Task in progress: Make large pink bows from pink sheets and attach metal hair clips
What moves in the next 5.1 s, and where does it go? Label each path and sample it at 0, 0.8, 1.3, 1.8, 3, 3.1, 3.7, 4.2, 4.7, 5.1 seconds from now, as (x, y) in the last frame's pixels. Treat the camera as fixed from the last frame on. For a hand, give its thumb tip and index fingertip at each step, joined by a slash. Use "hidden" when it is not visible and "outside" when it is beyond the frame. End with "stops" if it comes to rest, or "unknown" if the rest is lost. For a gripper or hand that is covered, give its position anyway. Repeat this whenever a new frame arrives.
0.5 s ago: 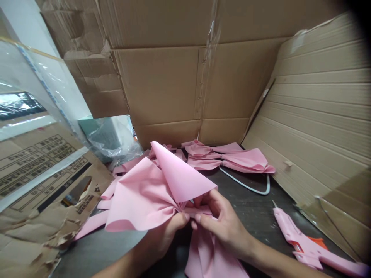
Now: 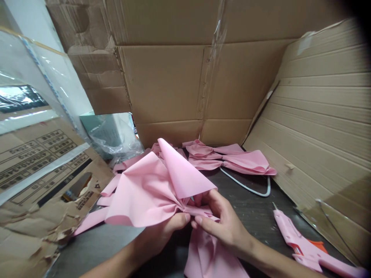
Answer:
left hand: (188, 215)/(197, 210) (189, 212)/(200, 216) (190, 211)/(196, 223) (192, 213)/(200, 215) (194, 212)/(198, 220) (195, 213)/(199, 221) (196, 212)/(202, 212) (190, 212)/(194, 218) (195, 215)/(199, 222) (193, 212)/(201, 217)
right hand: (195, 215)/(195, 205) (196, 216)/(196, 206) (195, 211)/(195, 202) (193, 211)/(194, 197) (191, 211)/(195, 206) (191, 210)/(196, 206) (192, 210)/(194, 203) (195, 211)/(193, 205) (191, 210)/(191, 208) (193, 213)/(195, 207)

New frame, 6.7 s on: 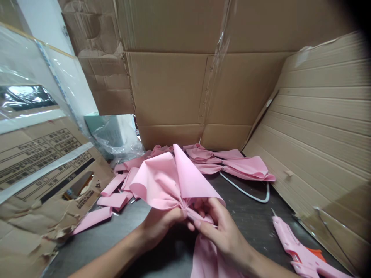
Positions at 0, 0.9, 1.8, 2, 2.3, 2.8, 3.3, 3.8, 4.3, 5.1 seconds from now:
large pink bow: (187, 210) (187, 210) (187, 210) (187, 210) (187, 211) (188, 210) (187, 210) (185, 221) (180, 213) (177, 208)
left hand: (191, 216)/(200, 220) (191, 214)/(201, 221) (192, 211)/(203, 218) (194, 215)/(202, 215) (195, 217)/(200, 225) (195, 216)/(203, 223) (187, 210)/(191, 209) (181, 211)/(191, 217) (182, 197)/(185, 208) (182, 197)/(183, 210)
right hand: (194, 218)/(195, 213) (193, 215)/(194, 214) (192, 215)/(195, 216) (193, 215)/(196, 217) (191, 217)/(192, 217) (191, 216)/(193, 217) (200, 206)/(195, 193) (204, 195)/(192, 186) (214, 214)/(197, 184) (198, 209)/(205, 213)

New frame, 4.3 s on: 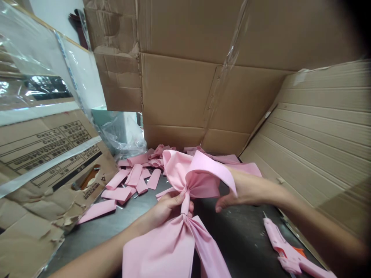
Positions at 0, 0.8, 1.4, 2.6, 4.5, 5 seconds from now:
large pink bow: (185, 207) (182, 202) (183, 207) (186, 218) (186, 229) (185, 228)
left hand: (189, 193)/(189, 203) (186, 193)/(186, 205) (188, 195)/(185, 201) (187, 206)/(189, 211) (180, 208)/(183, 206) (178, 206)/(181, 204)
right hand: (217, 209)/(202, 181) (206, 203)/(211, 207) (207, 180)/(201, 178) (211, 210)/(201, 201) unknown

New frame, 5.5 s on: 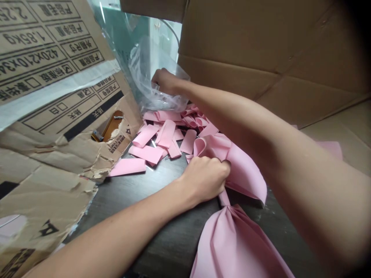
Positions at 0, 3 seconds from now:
large pink bow: (224, 199) (224, 181)
small bunch of metal hair clips: (155, 86) (318, 161)
right hand: (148, 85)/(149, 85) outside

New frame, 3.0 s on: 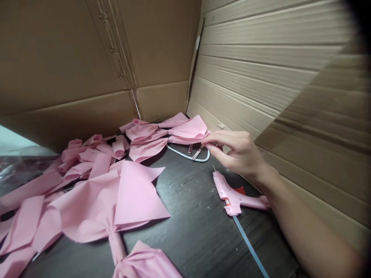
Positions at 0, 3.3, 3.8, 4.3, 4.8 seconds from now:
small bunch of metal hair clips: (196, 150) (194, 158) stops
handful of metal hair clips: hidden hidden hidden (194, 158) (186, 166)
right hand: (208, 144)/(203, 149) (78, 153)/(79, 149) (115, 117)/(116, 118) (199, 150)/(197, 152) (208, 166)/(203, 169)

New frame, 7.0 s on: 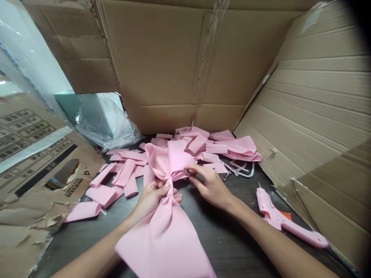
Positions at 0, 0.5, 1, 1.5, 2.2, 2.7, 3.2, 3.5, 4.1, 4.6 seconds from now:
large pink bow: (170, 192) (170, 189) (167, 190) (167, 192) (170, 202) stops
pink hot glue gun: (281, 219) (281, 219) (281, 219) (281, 219) (281, 219) (281, 219) (271, 211) (278, 207) (225, 179) (218, 188)
metal hair clip: (187, 186) (190, 181) (191, 184) (185, 193) (188, 203) (187, 201) (169, 183) (167, 185) (165, 184) (163, 184)
left hand: (173, 185)/(167, 184) (179, 186)/(174, 177) (162, 175)/(163, 175) (162, 176)/(164, 173) (184, 204)/(187, 198) (179, 203)/(184, 201) (174, 183)/(171, 177) (170, 183)/(169, 173) (174, 193)/(173, 176) (170, 188)/(167, 169)
right hand: (192, 177)/(184, 171) (197, 183)/(183, 174) (199, 181)/(196, 185) (191, 192)/(196, 194) (196, 207)/(201, 219) (195, 206)/(192, 198) (299, 230)/(275, 218) (283, 214)/(273, 205) (216, 187)/(206, 182) (209, 197)/(201, 196)

